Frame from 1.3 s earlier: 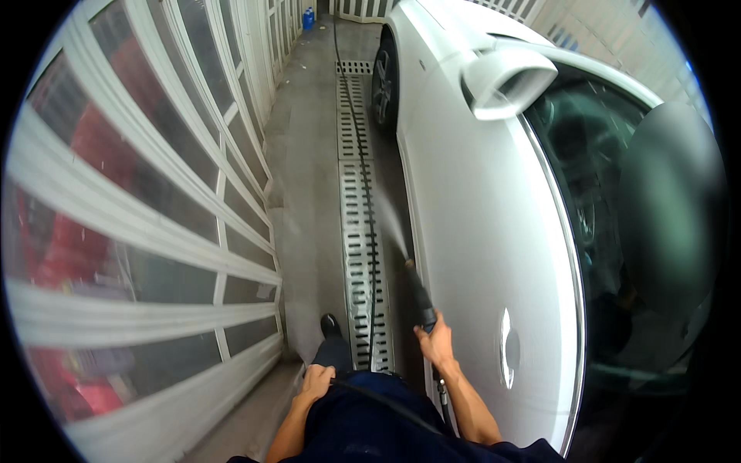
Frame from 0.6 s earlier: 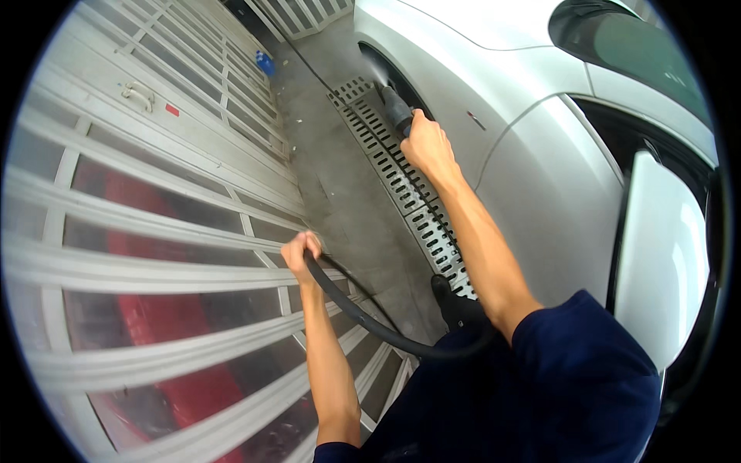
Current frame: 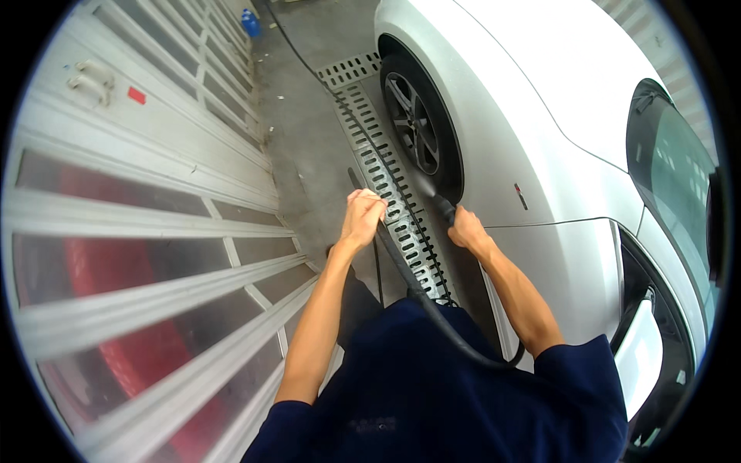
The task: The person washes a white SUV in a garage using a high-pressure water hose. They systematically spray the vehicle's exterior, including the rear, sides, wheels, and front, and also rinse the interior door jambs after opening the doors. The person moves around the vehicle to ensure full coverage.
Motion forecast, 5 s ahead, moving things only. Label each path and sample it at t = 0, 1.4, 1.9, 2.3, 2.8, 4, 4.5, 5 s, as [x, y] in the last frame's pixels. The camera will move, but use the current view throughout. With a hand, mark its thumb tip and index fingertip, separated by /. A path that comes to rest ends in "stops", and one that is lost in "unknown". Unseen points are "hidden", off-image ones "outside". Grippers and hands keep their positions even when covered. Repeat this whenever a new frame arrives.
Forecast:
black pressure washer gun: [446, 208] [324, 72] [295, 84] [297, 56] hidden hidden hidden hidden
black pressure hose: [417, 289] [255, 94] [222, 77] [208, 65] [192, 10] outside [452, 8] [508, 13]
left hand: [383, 203]/[375, 220] [309, 88]/[296, 93] [281, 66]/[269, 70] [271, 54]/[259, 61] [251, 21]/[241, 29] [349, 73]/[348, 70] [446, 73]/[443, 72] [489, 77]/[481, 80]
right hand: [455, 226]/[458, 214] [298, 87]/[332, 71] [269, 85]/[288, 94] [266, 62]/[272, 75] outside unknown

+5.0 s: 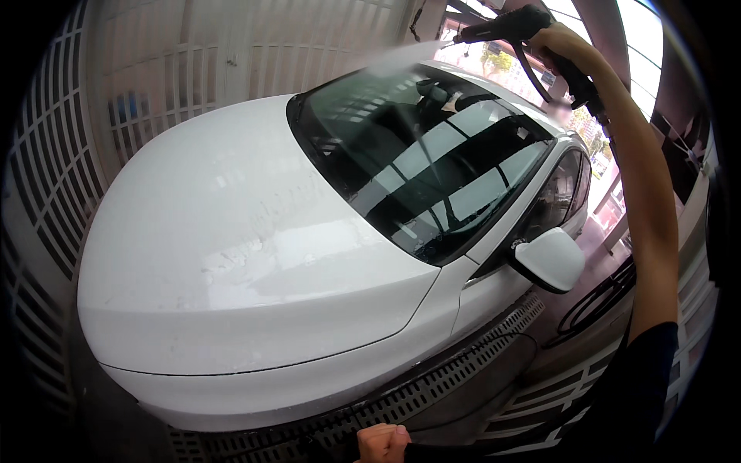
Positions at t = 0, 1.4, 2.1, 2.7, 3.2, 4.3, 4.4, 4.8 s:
black pressure washer gun: [521, 25] [616, 258] [474, 171] [337, 122] [479, 212] [223, 238] [220, 217] [188, 145]
black pressure hose: [434, 454] [651, 392] [536, 417] [423, 393] [544, 397] outside outside outside
left hand: [409, 436]/[408, 440] [509, 441]/[489, 458] [362, 445]/[367, 462] [307, 434]/[315, 445] [394, 427]/[387, 448] outside outside unknown
right hand: [549, 51]/[556, 58] [634, 291]/[635, 282] [485, 202]/[491, 210] [349, 140]/[354, 133] [490, 251]/[492, 250] [263, 269]/[264, 249] [249, 241]/[252, 223] [195, 152]/[200, 158]

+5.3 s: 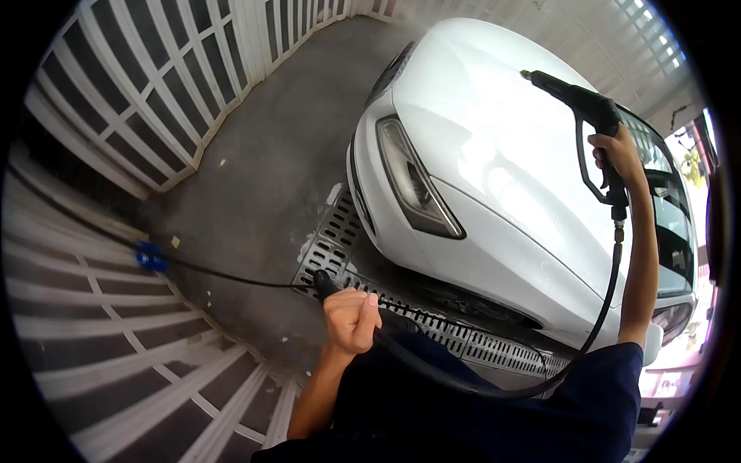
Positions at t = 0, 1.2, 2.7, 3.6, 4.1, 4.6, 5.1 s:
black pressure washer gun: [593, 106] [278, 105] outside [342, 5] outside outside outside
black pressure hose: [440, 376] [161, 143] [181, 40] [241, 14] outside outside outside
left hand: [373, 299]/[373, 323] [193, 127]/[181, 140] [213, 49]/[202, 66] [245, 0]/[236, 7] outside outside outside
right hand: [592, 138]/[598, 137] [271, 101]/[281, 98] outside [339, 5]/[347, 6] outside outside outside

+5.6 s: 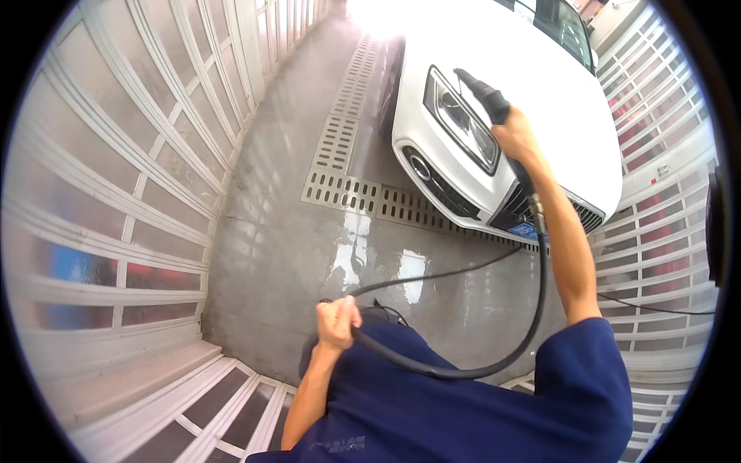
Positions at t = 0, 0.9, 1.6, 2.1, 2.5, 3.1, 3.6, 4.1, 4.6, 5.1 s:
black pressure washer gun: [492, 102] outside [378, 12] [367, 10] outside [329, 22] outside outside [320, 9] outside
black pressure hose: [423, 368] [211, 76] [286, 29] [288, 7] outside outside outside outside [293, 1] outside
left hand: [347, 299]/[354, 323] [213, 39]/[210, 56] [296, 7]/[289, 15] outside/[307, 2] outside [346, 2]/[337, 2] outside outside [321, 10]/[315, 11] outside
right hand: [498, 128]/[499, 114] outside [377, 15]/[385, 16] [361, 10]/[369, 14] outside/[361, 1] [317, 16]/[324, 23] outside outside [305, 3]/[314, 11] outside

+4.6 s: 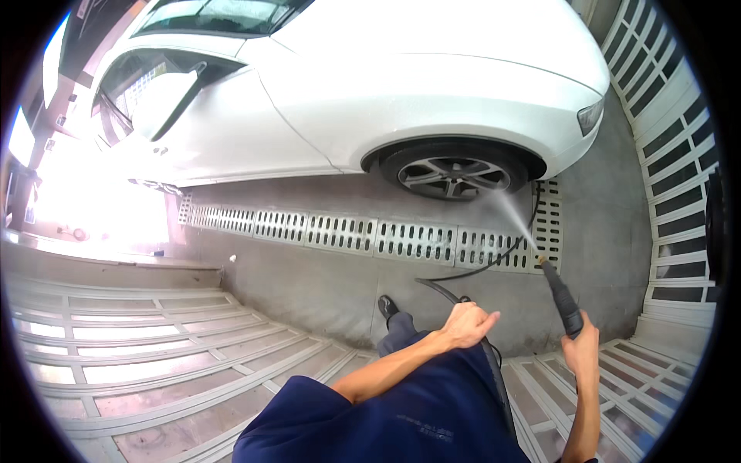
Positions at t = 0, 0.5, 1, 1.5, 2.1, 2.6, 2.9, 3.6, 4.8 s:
black pressure washer gun: [565, 303] [567, 286] [154, 183] [172, 199] [240, 216] [140, 230] [154, 202] [511, 267] [542, 310]
black pressure hose: [498, 382] [554, 365] [504, 337] [464, 328] [427, 272] [346, 292] [357, 296] [438, 361] [522, 313]
left hand: [495, 315]/[475, 331] [526, 314]/[509, 333] [394, 297]/[409, 319] [339, 292]/[362, 317] [277, 311]/[301, 323] [257, 332]/[276, 336] [246, 327]/[265, 332] [349, 277]/[353, 301] [588, 255]/[565, 270]
right hand: [563, 339]/[569, 313] [589, 340]/[580, 258] [184, 222]/[132, 169] [182, 216]/[166, 192] [249, 207]/[244, 202] [148, 222]/[144, 219] [158, 199]/[162, 189] [506, 303]/[523, 290] [550, 323]/[550, 324]

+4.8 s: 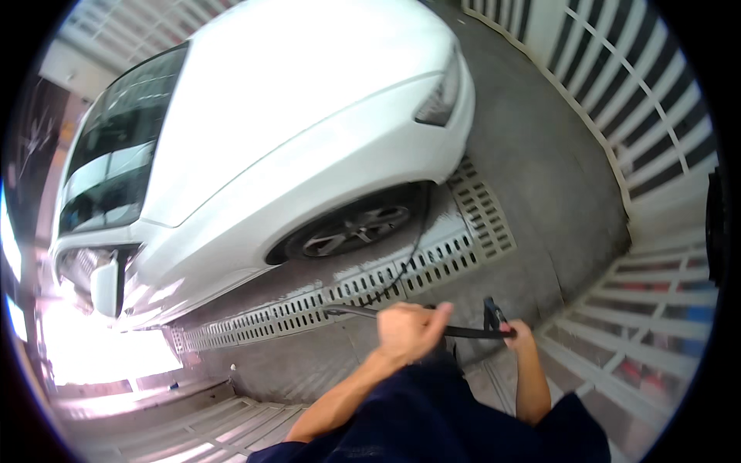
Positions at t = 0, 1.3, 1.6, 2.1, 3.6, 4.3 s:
black pressure washer gun: [493, 315] hidden hidden hidden hidden [359, 335]
black pressure hose: [465, 332] [243, 366] stops
black spray lance with yellow knob: hidden hidden hidden hidden [231, 349] [86, 348]
red and blue twin hose: hidden hidden hidden hidden [92, 274] [112, 359]
left hand: [447, 309]/[428, 330] [252, 405]/[249, 400] [268, 421]/[268, 420] [200, 396]/[201, 395] [66, 356]/[62, 348] [97, 386]/[94, 384]
right hand: [507, 324]/[508, 324] [413, 303]/[424, 301] [300, 318]/[309, 319] [113, 372]/[109, 366] [230, 362]/[245, 356] [70, 332]/[80, 341]

